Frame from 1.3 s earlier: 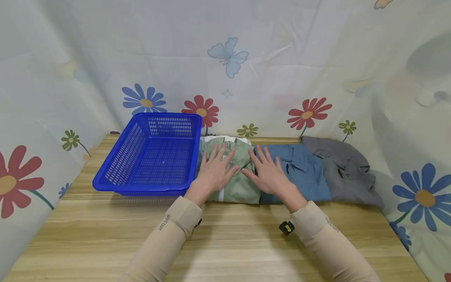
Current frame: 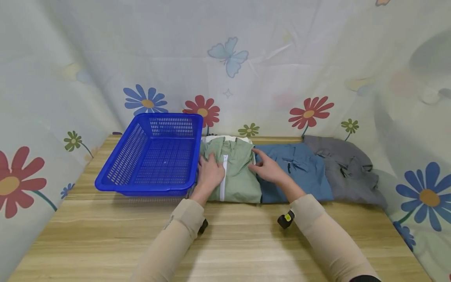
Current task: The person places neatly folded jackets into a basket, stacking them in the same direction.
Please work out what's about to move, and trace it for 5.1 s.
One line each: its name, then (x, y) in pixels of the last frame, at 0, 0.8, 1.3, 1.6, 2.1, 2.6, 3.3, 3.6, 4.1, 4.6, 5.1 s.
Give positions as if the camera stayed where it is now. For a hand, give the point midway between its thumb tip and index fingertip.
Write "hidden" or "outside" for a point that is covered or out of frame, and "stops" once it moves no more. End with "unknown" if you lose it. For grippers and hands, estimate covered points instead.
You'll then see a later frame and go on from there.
folded green jacket with white zipper: (230, 170) (230, 169) (231, 170) (232, 170) (235, 171) (237, 171) (239, 168) (241, 165) (239, 158) (232, 153) (220, 146)
left hand: (211, 156) (209, 157) (210, 156) (209, 156) (211, 159) (213, 158) (217, 152) (218, 147) (216, 143) (208, 139) (196, 134)
right hand: (245, 156) (240, 160) (242, 161) (243, 162) (245, 164) (246, 164) (249, 162) (251, 159) (252, 151) (248, 145) (239, 137)

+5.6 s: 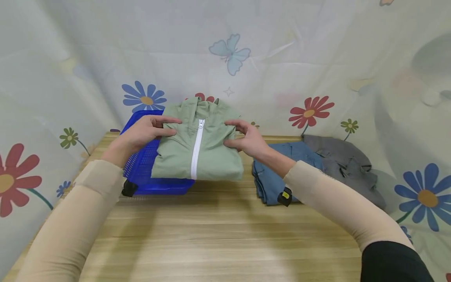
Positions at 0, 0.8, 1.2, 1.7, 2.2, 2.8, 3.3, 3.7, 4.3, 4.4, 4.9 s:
folded green jacket with white zipper: (199, 141) (162, 139) (153, 142) (152, 144) (152, 145) (156, 156) stops
left hand: (177, 128) (145, 127) (139, 129) (138, 132) (138, 133) (137, 126) (151, 130) (165, 134) (182, 143) (185, 145) (200, 150)
right hand: (220, 132) (188, 131) (180, 134) (177, 136) (177, 138) (189, 134) (198, 139) (205, 147) (223, 163) (226, 165) (243, 169)

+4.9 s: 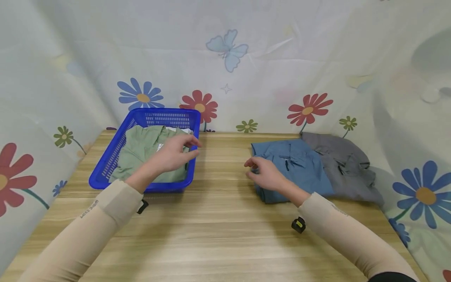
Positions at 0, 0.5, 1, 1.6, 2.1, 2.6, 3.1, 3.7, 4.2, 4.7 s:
folded blue jacket: (290, 169) (290, 169) (291, 169) (287, 170) (275, 170) (266, 171) (262, 171) stops
left hand: (197, 149) (217, 164) (231, 180) (233, 180) (230, 172) (221, 157) (223, 157) (235, 164) (233, 169) (231, 168)
right hand: (241, 168) (262, 163) (279, 164) (276, 167) (265, 167) (256, 167) (252, 167) (251, 167) (271, 162) (275, 162)

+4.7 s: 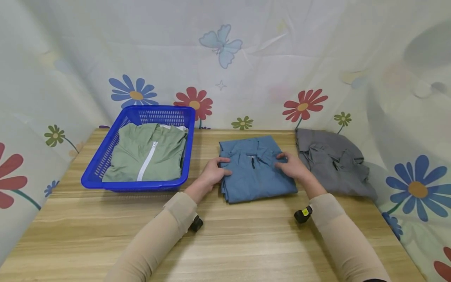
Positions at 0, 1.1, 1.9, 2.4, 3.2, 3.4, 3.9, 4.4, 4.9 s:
folded blue jacket: (256, 168) (252, 169) (252, 162) (243, 154) (219, 146) (214, 145) (198, 143) (179, 140) (163, 141)
left hand: (227, 165) (222, 164) (221, 155) (213, 145) (188, 137) (183, 136) (168, 134) (151, 133) (136, 134)
right hand: (270, 159) (269, 165) (269, 158) (264, 150) (242, 141) (238, 139) (223, 136) (207, 133) (191, 133)

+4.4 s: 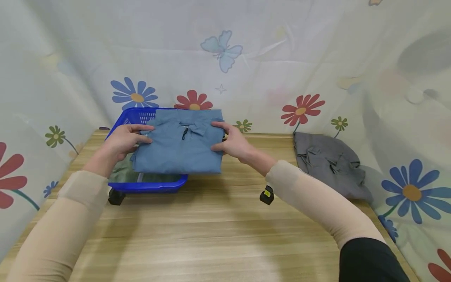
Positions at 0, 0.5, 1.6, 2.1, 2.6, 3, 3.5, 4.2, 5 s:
folded blue jacket: (180, 142) (164, 143) (142, 147) stops
left hand: (152, 135) (136, 135) (116, 137) (112, 133) (107, 130) (111, 130) (125, 127) (157, 136) (181, 146)
right hand: (207, 135) (191, 135) (171, 140) (174, 139) (187, 137) (198, 141) (218, 150) (247, 159) (293, 155)

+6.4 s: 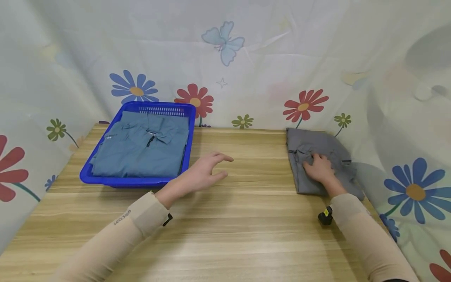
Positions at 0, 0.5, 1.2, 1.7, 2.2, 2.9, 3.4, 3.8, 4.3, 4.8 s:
folded gray jacket: (321, 162) (307, 162) (286, 163) (272, 165) (258, 168) (255, 169) (250, 170) (248, 171) stops
left hand: (226, 166) (231, 171) (230, 171) (226, 165) (224, 161) (224, 160) (220, 159) (217, 158) (220, 158) (220, 160)
right hand: (303, 157) (289, 157) (271, 156) (256, 159) (242, 162) (237, 163) (235, 164) (243, 162) (261, 160) (257, 162)

